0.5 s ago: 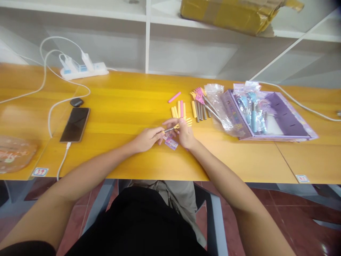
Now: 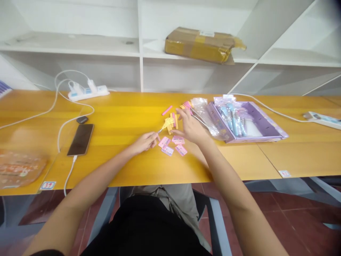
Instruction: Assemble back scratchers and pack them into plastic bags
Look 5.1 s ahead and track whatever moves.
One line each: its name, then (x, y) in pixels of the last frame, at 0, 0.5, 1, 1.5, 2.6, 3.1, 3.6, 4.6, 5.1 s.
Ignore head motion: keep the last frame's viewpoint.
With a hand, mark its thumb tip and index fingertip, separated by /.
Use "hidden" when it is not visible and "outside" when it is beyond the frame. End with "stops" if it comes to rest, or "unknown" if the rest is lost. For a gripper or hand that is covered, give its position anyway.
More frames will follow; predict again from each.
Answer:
yellow telescopic back scratcher: (159, 132) (157, 145) (171, 147) (173, 151) (155, 160) (156, 160) (160, 153) (173, 159) (164, 167)
left hand: (160, 133)/(159, 140) (157, 149)/(151, 150) (115, 149)/(106, 151) (113, 150)/(107, 151) (155, 164)/(148, 161) (157, 163)/(148, 161) (137, 153)/(128, 153) (112, 158)/(103, 159) (158, 169)/(150, 167)
right hand: (171, 131)/(174, 111) (173, 141)/(172, 141) (248, 151)/(235, 146) (246, 158)/(238, 150) (171, 161)/(170, 161) (170, 162)/(169, 160) (202, 157)/(196, 154) (249, 166)/(241, 160) (186, 166)/(183, 165)

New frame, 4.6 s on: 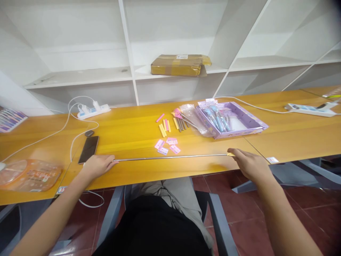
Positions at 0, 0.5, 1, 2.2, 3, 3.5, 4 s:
yellow telescopic back scratcher: (168, 157) (162, 167) (159, 166) (168, 164) (172, 156) (154, 140) (153, 137)
left hand: (117, 161)/(109, 164) (157, 169)/(150, 169) (159, 168)/(152, 169) (120, 167)/(113, 169) (133, 162)/(127, 162) (150, 145)/(149, 145) (150, 139)/(148, 145)
right hand: (234, 156)/(228, 152) (181, 164)/(179, 163) (171, 167)/(171, 167) (236, 164)/(228, 159) (223, 154)/(220, 151) (168, 136)/(168, 137) (164, 133)/(164, 131)

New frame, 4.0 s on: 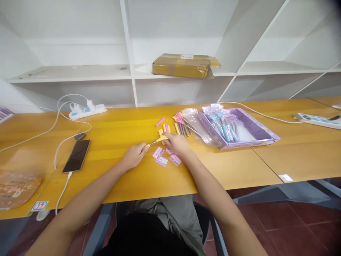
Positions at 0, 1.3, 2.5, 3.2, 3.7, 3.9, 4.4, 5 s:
yellow telescopic back scratcher: (151, 144) (149, 142) (152, 142) (165, 136) (155, 145) (155, 146) (156, 148) (143, 139)
clear plastic bag: hidden (198, 123) (150, 141) (140, 138) (131, 134) (134, 134) (140, 139) (127, 133)
left hand: (148, 147)/(145, 152) (147, 145)/(145, 151) (154, 151)/(152, 153) (139, 137)/(138, 138) (132, 133)/(131, 137) (134, 134)/(133, 138) (142, 141)/(142, 141) (130, 131)/(128, 135)
right hand: (164, 139)/(164, 137) (200, 129)/(200, 129) (154, 144)/(154, 141) (166, 135)/(162, 133) (158, 146)/(157, 146) (157, 148)/(155, 147) (156, 149)/(155, 146) (161, 146)/(159, 142)

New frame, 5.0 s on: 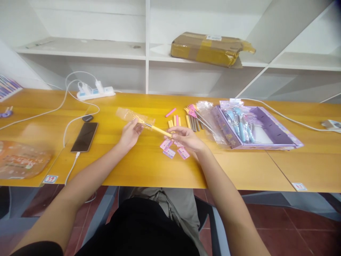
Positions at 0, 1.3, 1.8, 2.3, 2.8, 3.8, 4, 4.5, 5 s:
yellow telescopic back scratcher: (153, 127) (138, 127) (143, 130) (145, 132) (147, 134) (149, 133) (149, 133) (146, 140) (150, 153)
clear plastic bag: (136, 119) (137, 126) (141, 128) (141, 128) (143, 130) (146, 130) (146, 130) (144, 137) (151, 152)
left hand: (139, 117)/(137, 121) (153, 133)/(151, 132) (161, 141)/(160, 139) (164, 147)/(160, 145) (164, 149)/(162, 144) (164, 149)/(161, 147) (163, 148)/(161, 145) (136, 117)/(137, 121) (146, 126)/(145, 128)
right hand: (172, 136)/(169, 132) (166, 141)/(166, 140) (163, 141)/(164, 140) (160, 142)/(163, 137) (162, 143)/(163, 140) (161, 139)/(164, 144) (161, 139)/(164, 144) (162, 147)/(161, 147) (168, 147)/(165, 139)

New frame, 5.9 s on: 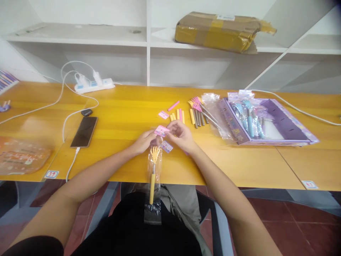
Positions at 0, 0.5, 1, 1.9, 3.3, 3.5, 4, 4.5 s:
left hand: (161, 132)/(162, 139) (165, 146)/(165, 143) (165, 141)/(165, 136) (161, 135)/(161, 128) (160, 135)/(160, 130) (160, 135)/(159, 126) (161, 136)/(161, 131) (161, 138)/(163, 127)

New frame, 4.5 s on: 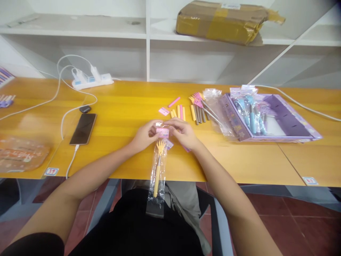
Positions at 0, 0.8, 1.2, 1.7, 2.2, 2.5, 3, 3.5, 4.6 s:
yellow telescopic back scratcher: (158, 169) (159, 167) (159, 167) (158, 166) (161, 159) (163, 145) (212, 96) (249, 113) (256, 113)
clear plastic bag: (158, 172) (159, 171) (159, 171) (158, 170) (160, 162) (161, 142) (213, 91) (248, 111) (255, 111)
pink label card: (163, 133) (162, 132) (163, 130) (164, 130) (163, 125) (151, 113) (225, 54) hidden (247, 89)
left hand: (161, 135)/(163, 124) (164, 138)/(162, 129) (162, 133)/(160, 129) (162, 134)/(160, 129) (164, 140)/(166, 129) (158, 127)/(156, 121) (151, 117)/(154, 121) (155, 123)/(156, 126) (158, 127)/(156, 130)
right hand: (169, 127)/(163, 125) (164, 130)/(163, 127) (162, 133)/(161, 129) (164, 135)/(160, 127) (168, 126)/(168, 119) (164, 142)/(161, 136) (211, 103)/(208, 104) (254, 113)/(251, 112) (210, 109)/(210, 108)

